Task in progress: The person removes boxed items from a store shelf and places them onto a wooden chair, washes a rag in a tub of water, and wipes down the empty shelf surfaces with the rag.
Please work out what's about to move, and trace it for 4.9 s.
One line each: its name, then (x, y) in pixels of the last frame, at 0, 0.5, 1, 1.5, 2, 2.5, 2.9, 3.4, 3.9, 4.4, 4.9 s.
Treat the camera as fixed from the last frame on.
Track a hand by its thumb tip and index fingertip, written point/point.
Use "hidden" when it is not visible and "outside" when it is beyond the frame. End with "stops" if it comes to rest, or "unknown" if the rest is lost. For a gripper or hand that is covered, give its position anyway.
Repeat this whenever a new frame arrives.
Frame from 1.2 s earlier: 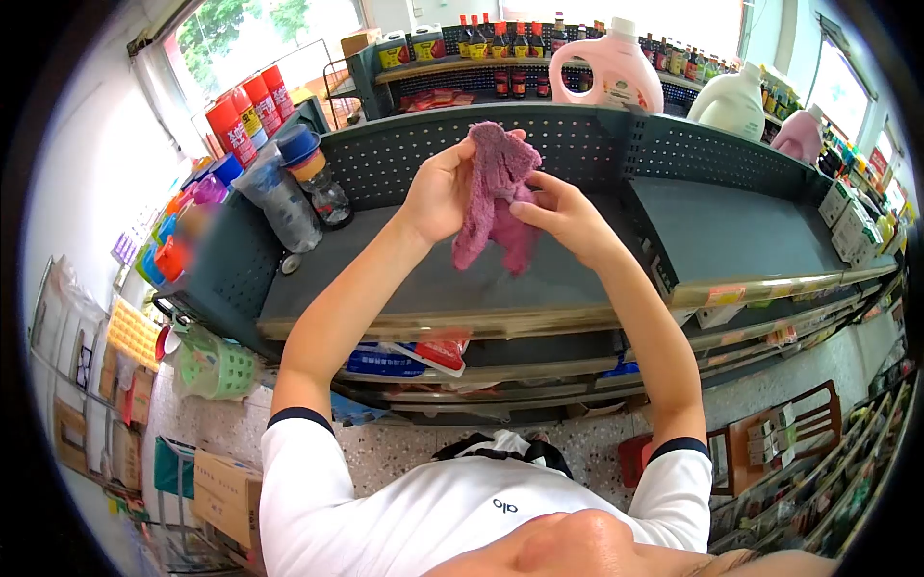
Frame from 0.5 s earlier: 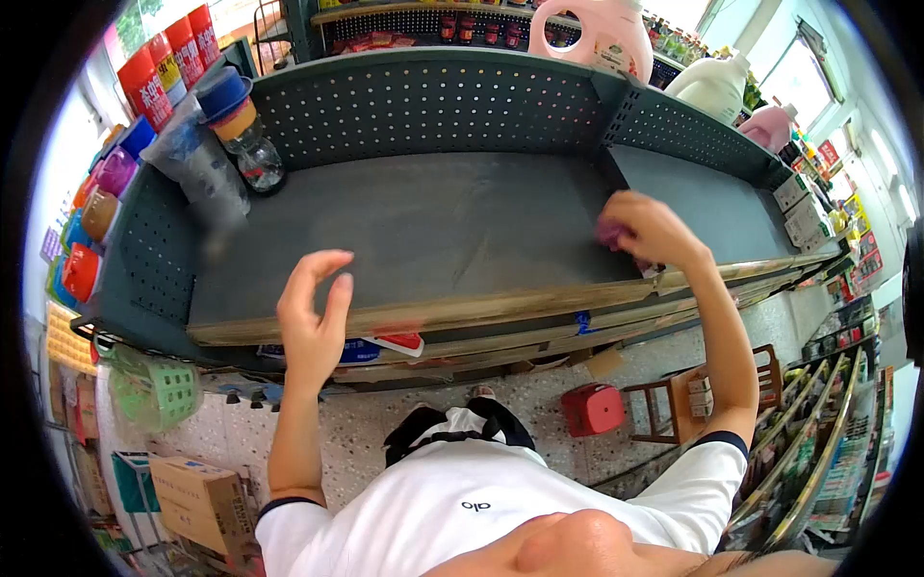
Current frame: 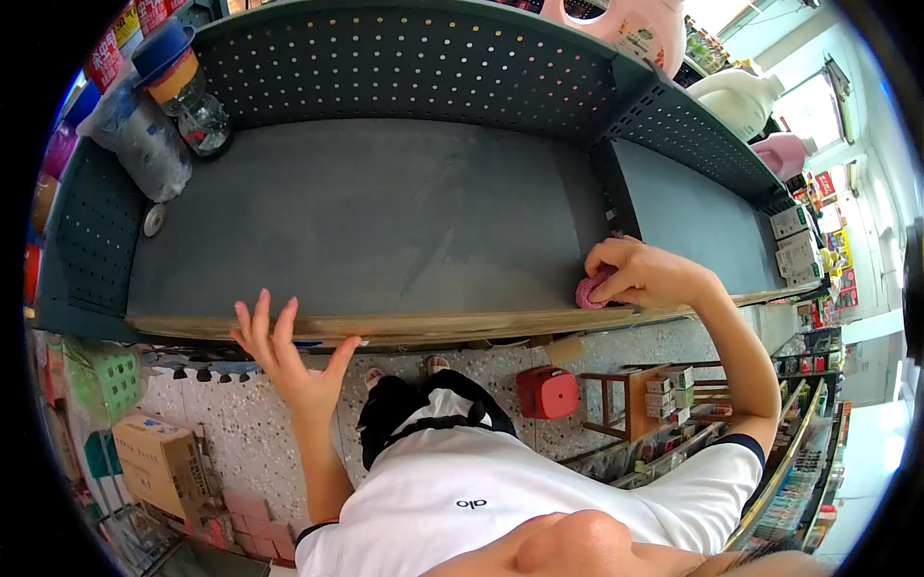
pink cleaning rag: (595, 288) (541, 286) (467, 289) (547, 289) (534, 276) (488, 234) (471, 251) (476, 293) (499, 265) (502, 190) (490, 151)
right hand: (609, 302)/(595, 300) (549, 305)/(536, 303) (477, 313)/(462, 310) (563, 309)/(543, 306) (550, 292)/(527, 287) (480, 220)/(462, 207) (485, 260)/(463, 249) (493, 311)/(466, 311) (516, 277)/(491, 265) (491, 164)/(477, 150) (476, 129)/(463, 124)

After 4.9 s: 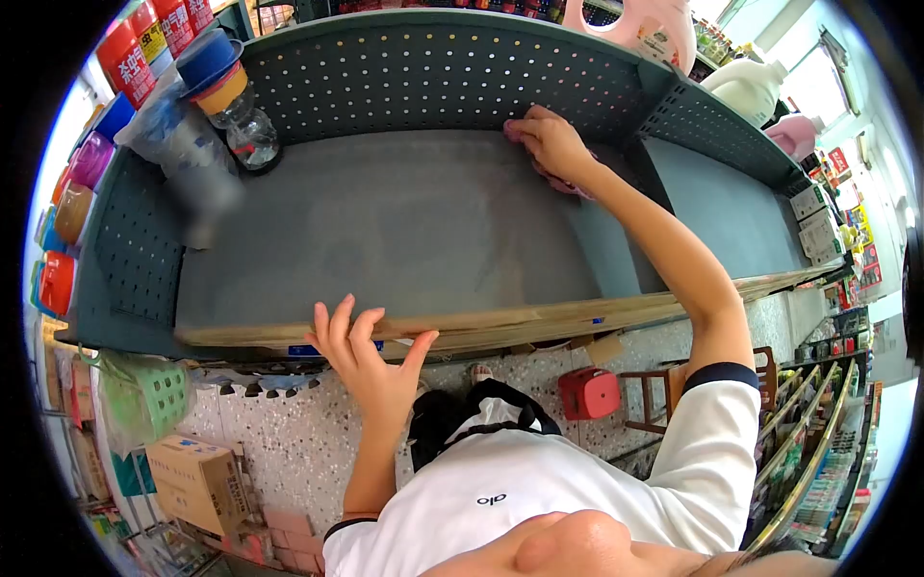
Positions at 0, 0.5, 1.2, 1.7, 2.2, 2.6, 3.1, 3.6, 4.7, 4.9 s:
pink cleaning rag: (537, 156) (523, 203) (538, 281) (516, 212) (513, 157) (512, 149) (510, 218) (531, 285) (505, 184) (502, 162)
right hand: (523, 136)/(510, 132) (533, 212)/(516, 205) (554, 299)/(531, 300) (531, 218)/(510, 212) (508, 143)/(497, 145) (503, 135)/(491, 133) (520, 226)/(502, 220) (542, 303)/(518, 300) (498, 166)/(484, 166) (494, 144)/(479, 141)

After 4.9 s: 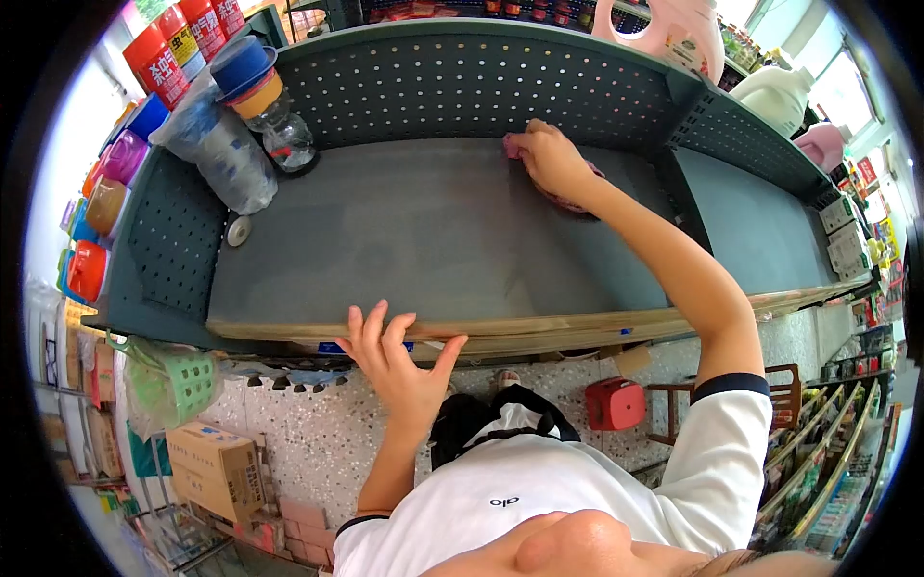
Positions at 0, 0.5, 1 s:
pink cleaning rag: (534, 172) (524, 159) (524, 250)
right hand: (526, 153)/(512, 150) (521, 157)/(511, 159) (535, 260)/(518, 256)

